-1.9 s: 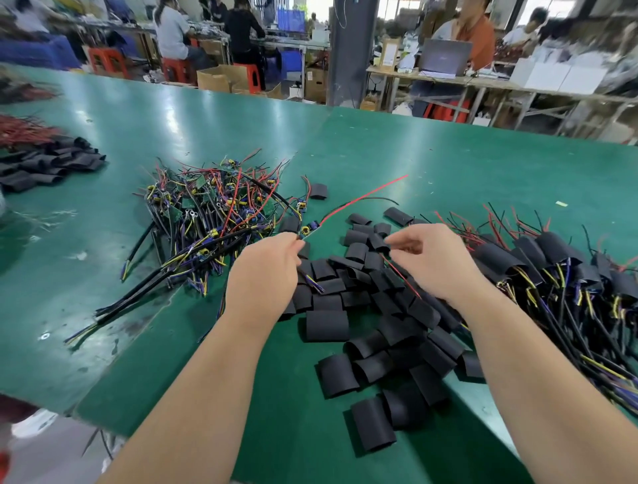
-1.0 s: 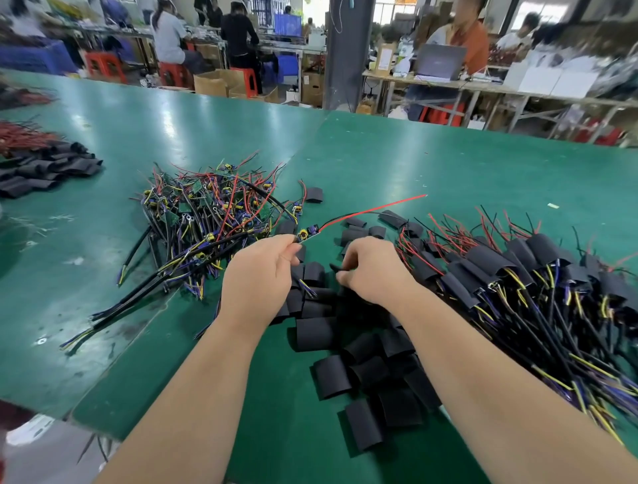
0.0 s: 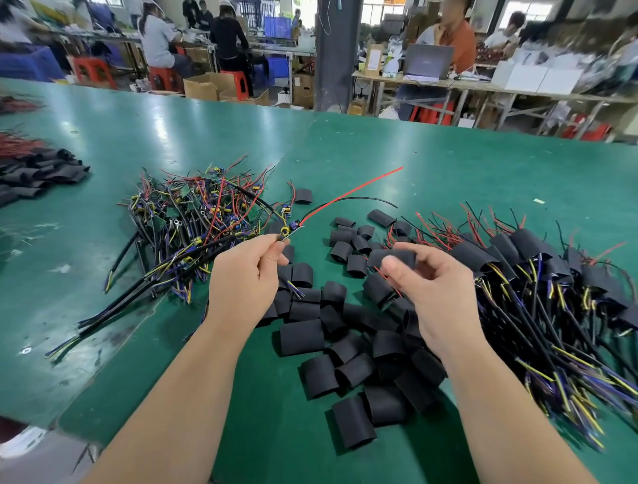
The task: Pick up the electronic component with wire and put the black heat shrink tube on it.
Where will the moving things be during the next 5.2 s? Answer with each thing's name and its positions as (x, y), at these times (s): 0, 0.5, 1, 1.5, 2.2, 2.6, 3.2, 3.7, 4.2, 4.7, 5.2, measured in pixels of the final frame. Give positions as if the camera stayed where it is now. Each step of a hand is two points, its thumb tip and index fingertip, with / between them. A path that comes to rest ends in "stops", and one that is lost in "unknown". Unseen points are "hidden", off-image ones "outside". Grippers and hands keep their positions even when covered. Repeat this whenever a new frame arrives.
small circuit board with wires: (289, 230) (300, 235) (312, 249) (328, 268) (353, 263) (351, 257) (366, 271) (403, 246) (501, 208) (477, 250) hidden
black heat shrink tube: (392, 259) (427, 239) (446, 233) (449, 237) (395, 257) (390, 259) (377, 272) (411, 245) (502, 207) (476, 254) (486, 252)
left hand: (275, 239)/(285, 241) (284, 243)/(295, 244) (295, 256)/(303, 257) (308, 271)/(307, 280) (327, 268)/(336, 267) (322, 263)/(333, 262) (338, 276)/(341, 277) (347, 269)/(335, 217) (230, 263)/(224, 229) (233, 253)/(234, 248) (229, 224)/(228, 218)
right hand: (383, 259)/(392, 248) (448, 234)/(409, 234) (471, 228)/(423, 226) (448, 242)/(456, 226) (392, 252)/(387, 245) (386, 255)/(385, 254) (367, 262)/(364, 262) (394, 244)/(414, 238) (494, 214)/(490, 214) (471, 259)/(476, 232) (456, 248)/(439, 234)

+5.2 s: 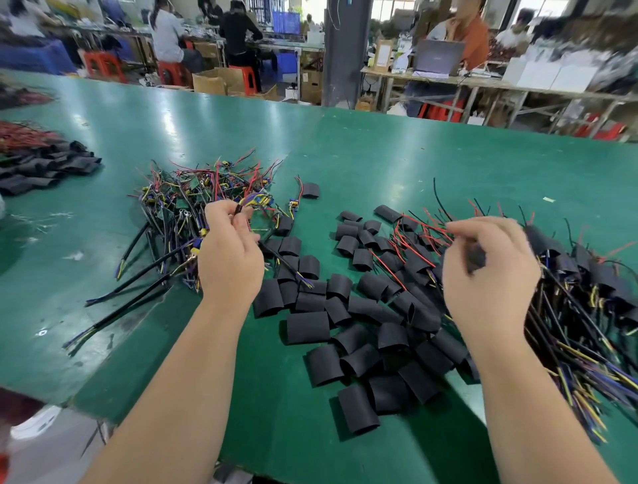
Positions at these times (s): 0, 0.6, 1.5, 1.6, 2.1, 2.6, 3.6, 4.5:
black heat shrink tube: (492, 247) (508, 245) stops
small circuit board with wires: (261, 202) (279, 242) (281, 252) (279, 250) (293, 214) (356, 249) (311, 234) (296, 214)
black heat shrink tube: hidden hidden hidden hidden hidden hidden (309, 321) (431, 236)
left hand: (238, 215)/(236, 209) (284, 242)/(267, 237) (296, 252)/(262, 248) (295, 252)/(276, 249) (261, 213)/(269, 211) (331, 252)/(338, 228) (297, 239)/(299, 233) (279, 219)/(285, 220)
right hand: (462, 242)/(445, 228) (440, 248)/(421, 241) (436, 249)/(418, 245) (437, 249)/(418, 245) (381, 275)/(365, 269) (363, 253)/(362, 244) (291, 343)/(297, 305) (441, 232)/(423, 227)

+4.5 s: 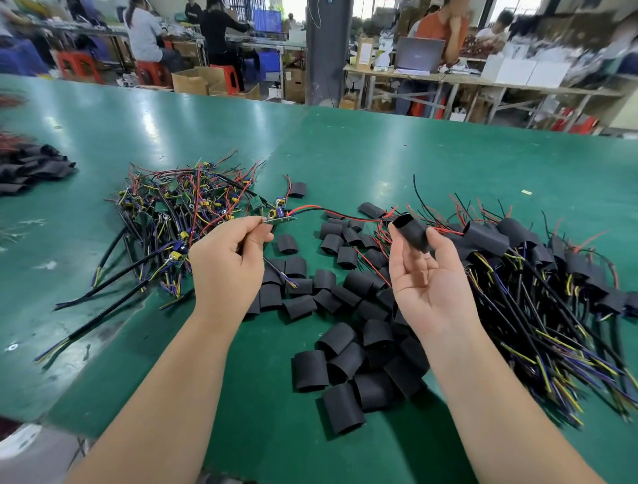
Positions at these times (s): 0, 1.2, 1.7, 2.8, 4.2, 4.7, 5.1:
small circuit board with wires: (276, 214) (333, 243) (330, 239) (343, 254) (341, 259) (478, 179) (483, 237)
black heat shrink tube: (412, 232) (378, 233) (362, 246) (358, 251) (345, 256) (481, 173) (482, 231)
left hand: (259, 220)/(266, 220) (313, 248)/(315, 244) (311, 244)/(309, 240) (331, 259)/(328, 255) (333, 272)/(329, 284) (254, 247)/(253, 234) (236, 252)/(225, 244)
right hand: (421, 227)/(404, 223) (391, 231)/(372, 225) (370, 240)/(376, 237) (364, 245)/(365, 240) (331, 269)/(346, 221) (482, 180)/(483, 162) (475, 240)/(472, 225)

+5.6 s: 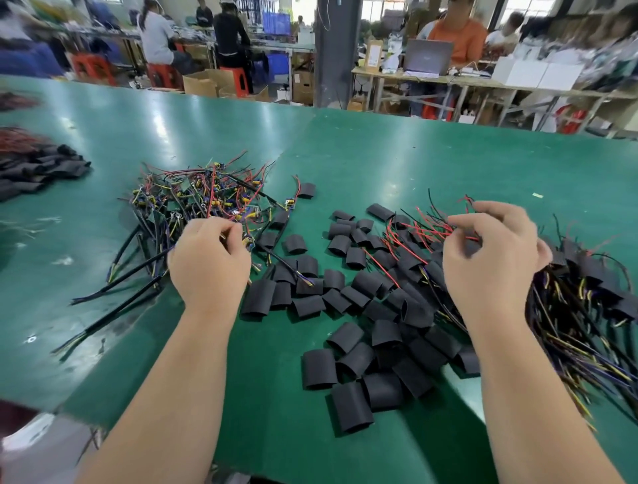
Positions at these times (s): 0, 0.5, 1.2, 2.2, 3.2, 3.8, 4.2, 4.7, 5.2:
small circuit board with wires: (235, 216) (345, 233) (350, 252) (275, 215) (278, 214) (282, 215) (313, 237) (310, 234) (323, 245)
black heat shrink tube: hidden hidden hidden hidden (347, 280) (381, 250) (451, 216) (455, 217) (443, 218)
left hand: (229, 225)/(231, 228) (295, 236)/(303, 232) (320, 261)/(334, 239) (249, 224)/(259, 216) (250, 229)/(263, 218) (264, 223)/(278, 221) (303, 241)/(318, 246) (297, 242)/(311, 249) (304, 249)/(316, 250)
right hand: (460, 235)/(447, 223) (368, 253)/(360, 221) (359, 254)/(366, 258) (376, 278)/(377, 270) (343, 286)/(331, 277) (372, 255)/(378, 229) (473, 216)/(448, 205) (472, 213)/(443, 189) (453, 220)/(443, 199)

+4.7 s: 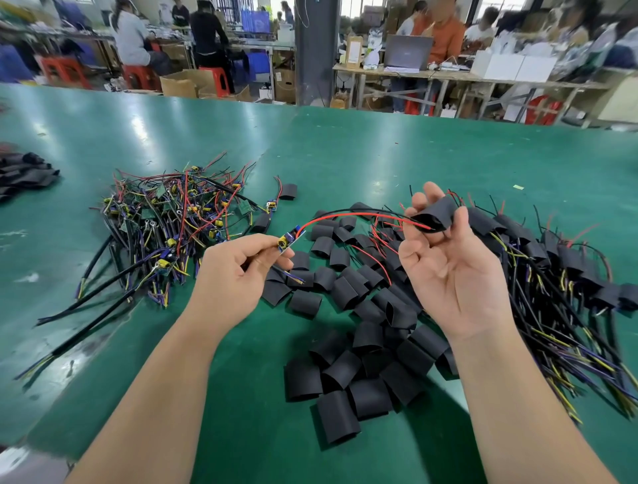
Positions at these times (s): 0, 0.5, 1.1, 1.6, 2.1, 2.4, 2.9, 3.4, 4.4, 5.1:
small circuit board with wires: (289, 239) (303, 248) (332, 259) (328, 262) (341, 264) (331, 263) (324, 258) (339, 252) (423, 171) (462, 236)
black heat shrink tube: (435, 215) (423, 217) (367, 245) (343, 260) (354, 260) (348, 258) (349, 255) (356, 252) (422, 161) (461, 234)
left hand: (276, 247)/(291, 253) (284, 254)/(297, 254) (306, 260)/(318, 261) (301, 267)/(310, 268) (314, 275)/(321, 276) (312, 266)/(318, 271) (307, 254)/(314, 258) (316, 255)/(326, 245) (237, 238)/(233, 230) (222, 255)/(211, 235)
right hand: (451, 210)/(422, 187) (433, 218)/(423, 196) (367, 243)/(367, 229) (335, 264)/(343, 246) (346, 257)/(349, 255) (348, 261)/(344, 245) (349, 254)/(339, 245) (360, 243)/(347, 241) (426, 165)/(433, 167) (453, 233)/(448, 215)

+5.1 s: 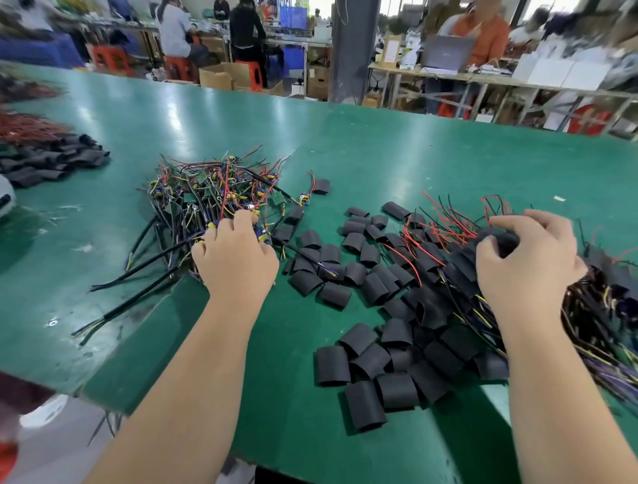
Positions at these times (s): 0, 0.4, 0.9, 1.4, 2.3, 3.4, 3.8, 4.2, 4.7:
black heat shrink tube: (501, 240) (510, 235) (522, 228) stops
small circuit board with wires: hidden (268, 212) (350, 253) (286, 209) (287, 209) (311, 215) (323, 224) (335, 236) (359, 248)
black heat shrink tube: hidden hidden hidden hidden (306, 257) (431, 232) (457, 221) (442, 219) (386, 243)
left hand: (259, 242)/(249, 221) (262, 222)/(262, 218) (329, 260)/(336, 247) (271, 222)/(274, 219) (267, 222)/(272, 218) (294, 224)/(301, 218) (305, 230)/(315, 226) (315, 242)/(323, 238) (342, 251)/(349, 246)
right hand: (493, 239)/(489, 220) (465, 240)/(449, 227) (380, 254)/(379, 247) (393, 269)/(375, 259) (286, 258)/(309, 253) (417, 228)/(430, 226) (478, 212)/(450, 210) (468, 214)/(447, 207) (386, 240)/(388, 237)

